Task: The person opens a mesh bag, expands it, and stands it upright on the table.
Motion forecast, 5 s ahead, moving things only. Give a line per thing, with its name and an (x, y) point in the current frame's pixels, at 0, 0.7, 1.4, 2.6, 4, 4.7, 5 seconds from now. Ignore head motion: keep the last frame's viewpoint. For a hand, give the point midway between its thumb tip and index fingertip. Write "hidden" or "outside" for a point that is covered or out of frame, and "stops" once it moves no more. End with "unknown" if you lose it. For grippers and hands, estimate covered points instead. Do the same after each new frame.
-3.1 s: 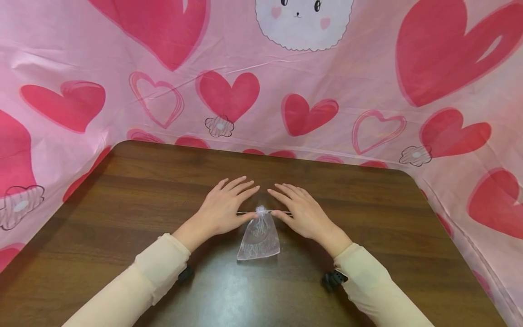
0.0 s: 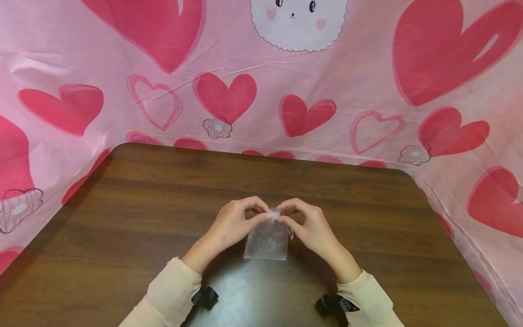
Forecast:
sheer white mesh drawstring bag: (268, 237) (268, 231) (271, 232) (276, 227) (275, 235) (271, 238) (270, 240)
left hand: (270, 217) (268, 215) (267, 215) (260, 209) (254, 213) stops
right hand: (278, 217) (278, 216) (280, 216) (291, 209) (294, 214) (293, 220) (292, 221)

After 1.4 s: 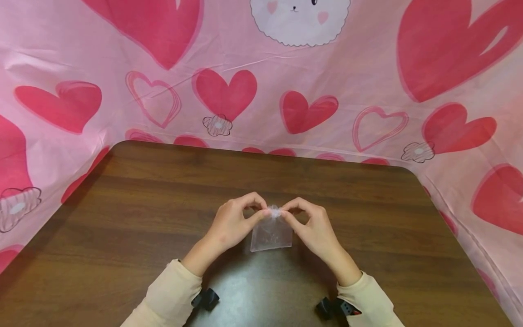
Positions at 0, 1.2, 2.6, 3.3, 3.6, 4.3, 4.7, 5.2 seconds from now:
sheer white mesh drawstring bag: (272, 232) (277, 227) (276, 235) (272, 238) (271, 240) (270, 228) (268, 221) (268, 214)
left hand: (268, 214) (261, 209) (255, 212) (252, 213) (252, 213) (259, 212) (257, 209) (255, 202)
right hand: (281, 215) (292, 208) (296, 214) (294, 219) (294, 220) (297, 213) (294, 211) (289, 213)

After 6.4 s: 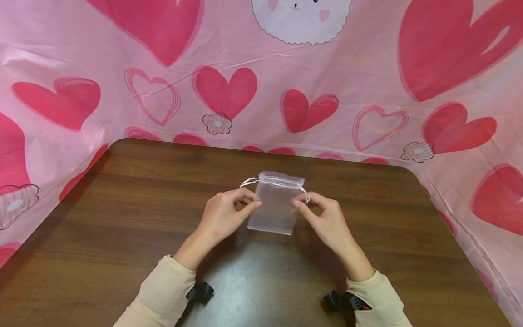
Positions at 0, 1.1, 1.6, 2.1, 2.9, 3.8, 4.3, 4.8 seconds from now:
sheer white mesh drawstring bag: (276, 203) (280, 190) (280, 188) (270, 202) (281, 196) (273, 207) (270, 210) (271, 217)

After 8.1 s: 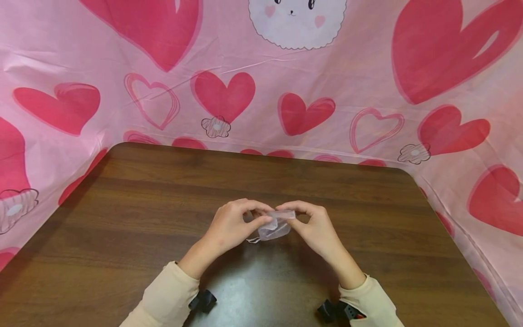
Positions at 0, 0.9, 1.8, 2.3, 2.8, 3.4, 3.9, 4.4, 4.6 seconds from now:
sheer white mesh drawstring bag: (276, 224) (270, 215) (271, 216) (272, 216) (269, 224) (268, 222) stops

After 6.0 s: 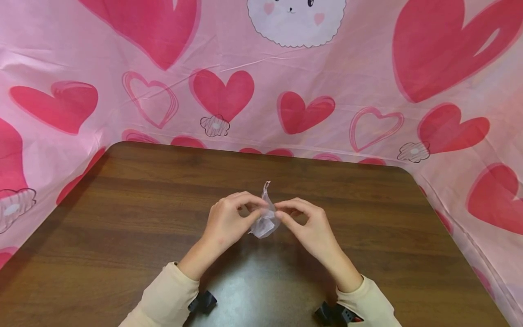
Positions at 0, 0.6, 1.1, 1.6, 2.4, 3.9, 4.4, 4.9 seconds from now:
sheer white mesh drawstring bag: (265, 219) (266, 222) (275, 225) (272, 223) (268, 218) (269, 227) (267, 219) (275, 221)

